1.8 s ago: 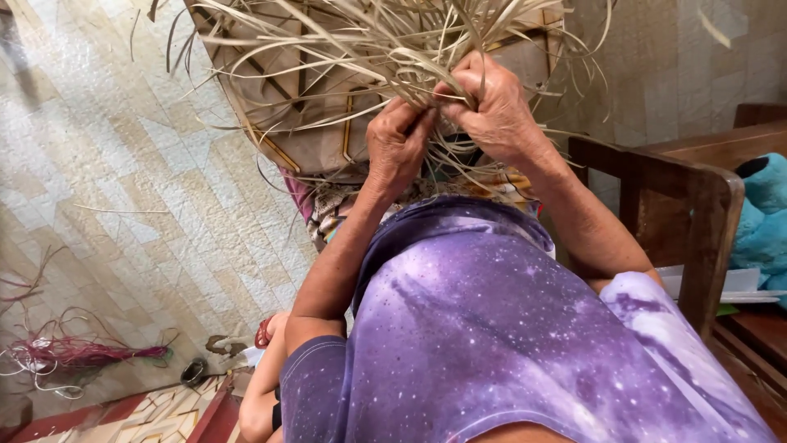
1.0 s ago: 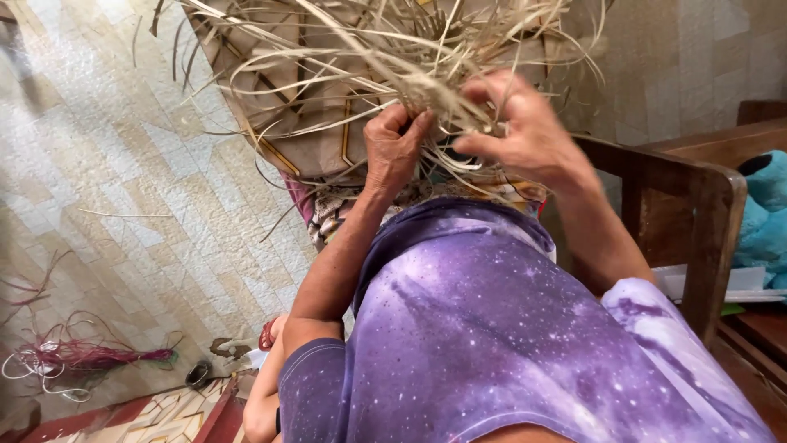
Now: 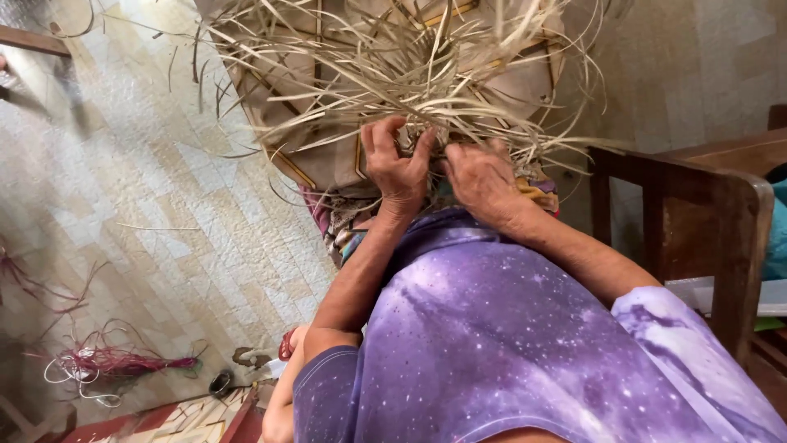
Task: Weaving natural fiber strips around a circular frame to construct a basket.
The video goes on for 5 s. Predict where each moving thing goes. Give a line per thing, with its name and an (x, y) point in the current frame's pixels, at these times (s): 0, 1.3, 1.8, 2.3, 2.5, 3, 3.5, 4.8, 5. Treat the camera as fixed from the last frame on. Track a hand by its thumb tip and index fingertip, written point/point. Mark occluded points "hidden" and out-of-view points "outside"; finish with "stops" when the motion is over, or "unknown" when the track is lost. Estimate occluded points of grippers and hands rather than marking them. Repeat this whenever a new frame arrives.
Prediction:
woven straw piece with loose fiber strips: (430, 98) (418, 108) (431, 108) (393, 117) (389, 122) (389, 104) (395, 93) stops
left hand: (434, 127)/(410, 120) (385, 164)/(368, 152) (423, 140)/(409, 157) (375, 128)/(372, 139) (371, 130)/(360, 149) (376, 123)/(371, 135) (381, 128)/(378, 134) (391, 128)/(388, 138) (389, 122)/(373, 148)
right hand: (445, 169)/(453, 160) (440, 169)/(442, 170) (440, 169)/(442, 168) (557, 112)/(556, 98) (577, 149)/(573, 152) (621, 274)/(658, 271) (443, 266)/(416, 251) unknown

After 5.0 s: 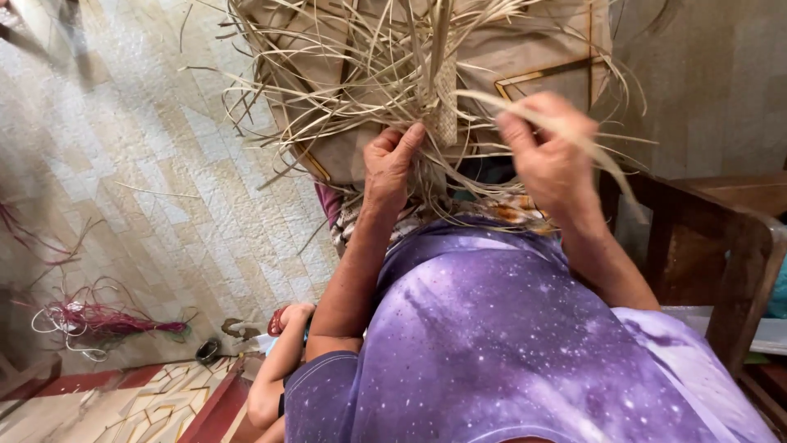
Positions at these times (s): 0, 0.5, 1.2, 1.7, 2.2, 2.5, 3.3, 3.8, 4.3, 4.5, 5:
woven straw piece with loose fiber strips: (437, 98) (435, 99) (433, 96) (430, 97) (428, 97) (434, 89) (454, 104) (449, 100) (454, 109) (446, 99) (449, 106)
left hand: (422, 125)/(401, 149) (430, 130)/(419, 139) (432, 138)/(430, 147) (427, 136)/(422, 132) (429, 130)/(421, 143) (431, 119)/(431, 134) (442, 113)/(432, 137) (424, 162)/(428, 172) (430, 147)/(442, 129) (397, 121)/(407, 119) (431, 172)/(417, 178)
right hand: (495, 119)/(495, 118) (434, 133)/(421, 120) (438, 129)/(425, 124) (439, 129)/(422, 122) (431, 130)/(432, 124) (435, 137)/(437, 125) (325, 358)/(287, 360) (441, 182)/(440, 161) (434, 212)/(410, 187) (461, 142)/(464, 119) (452, 144)/(466, 133)

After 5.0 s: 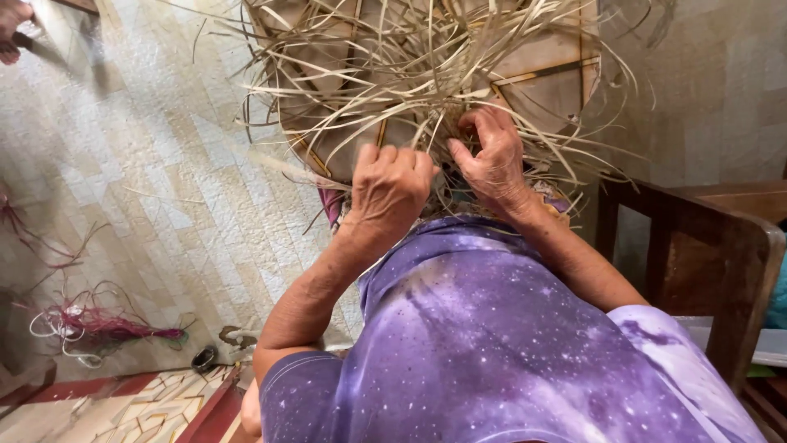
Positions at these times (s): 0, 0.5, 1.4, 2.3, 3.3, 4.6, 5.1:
woven straw piece with loose fiber strips: (445, 98) (435, 91) (436, 99) (424, 97) (439, 106) (450, 118) (446, 113)
left hand: (427, 161)/(414, 168) (421, 131)/(391, 141) (420, 134)/(413, 130) (425, 140)/(429, 137) (434, 141)/(439, 139) (448, 151)/(450, 147) (446, 147)/(445, 142)
right hand: (449, 137)/(462, 125) (452, 140)/(458, 131) (446, 140)/(452, 136) (436, 139)/(419, 125) (438, 170)/(441, 167) (452, 166)/(456, 163) (452, 148)/(444, 142)

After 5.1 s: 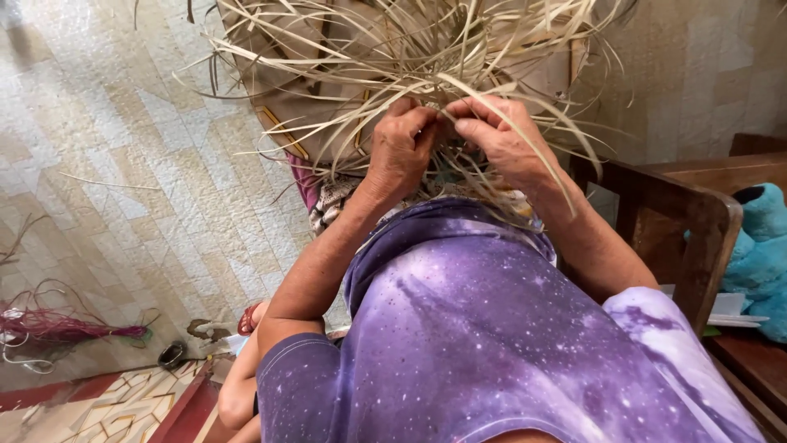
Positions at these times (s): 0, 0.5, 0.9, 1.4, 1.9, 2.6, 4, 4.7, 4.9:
woven straw piece with loose fiber strips: (443, 84) (442, 82) (441, 77) (444, 82) (455, 93) (457, 96) (447, 87) (453, 90) (453, 89)
left hand: (441, 122)/(440, 117) (444, 119)/(440, 126) (437, 122)/(440, 118) (435, 116)/(435, 119) (441, 124)/(434, 136) (451, 121)/(445, 129) (430, 117)/(422, 129) (441, 121)/(433, 128) (442, 118)/(431, 127)
right hand: (451, 122)/(443, 116) (469, 135)/(468, 103) (449, 111)/(435, 101) (447, 131)/(449, 131) (466, 146)/(465, 143) (465, 148)/(468, 142) (444, 138)/(447, 137) (466, 142)/(472, 130) (458, 143)/(459, 135)

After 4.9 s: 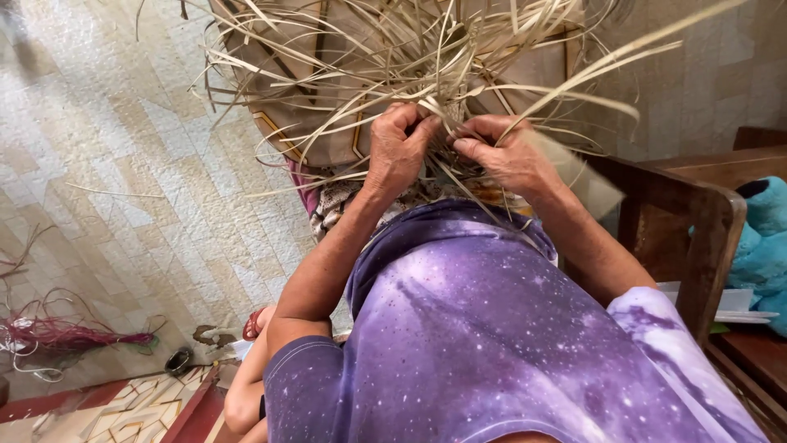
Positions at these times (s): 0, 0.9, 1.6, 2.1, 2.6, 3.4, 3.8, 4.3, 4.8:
woven straw piece with loose fiber strips: (445, 91) (432, 77) (426, 76) (430, 78) (435, 81) (451, 74) (454, 71) (418, 67) (424, 68)
left hand: (435, 120)/(425, 129) (432, 108)/(431, 101) (420, 108)/(409, 128) (422, 101)/(415, 117) (423, 106)/(417, 117) (446, 86)/(472, 28) (464, 29)/(458, 27) outside outside
right hand: (451, 145)/(452, 136) (452, 108)/(436, 96) (443, 116)/(448, 123) (567, 186)/(601, 149) (444, 169)/(453, 135) (466, 136)/(456, 126) (458, 149)/(453, 142) stops

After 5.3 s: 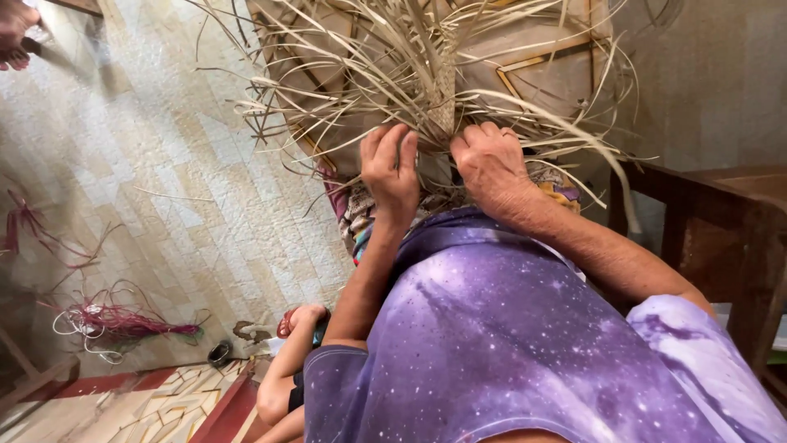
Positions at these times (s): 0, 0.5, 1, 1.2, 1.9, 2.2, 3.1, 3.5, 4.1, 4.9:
woven straw piece with loose fiber strips: (439, 92) (431, 88) (427, 86) (425, 82) (425, 77) (433, 82) (431, 82) (427, 86) (424, 89) (437, 93)
left hand: (413, 134)/(408, 128) (418, 117)/(414, 127) (421, 124)/(412, 121) (421, 121)/(415, 121) (416, 115)/(411, 131) (418, 118)/(416, 126) (417, 175)/(412, 178) (411, 131)/(408, 138) (418, 138)/(417, 132) (425, 136)/(425, 135)
right hand: (462, 153)/(462, 149) (538, 164)/(543, 158) (438, 138)/(428, 132) (428, 124)/(413, 108) (424, 127)/(428, 124) (386, 157)/(385, 158) (415, 141)/(434, 127) (420, 140)/(434, 127) (422, 130)/(413, 119) (426, 162)/(426, 160)

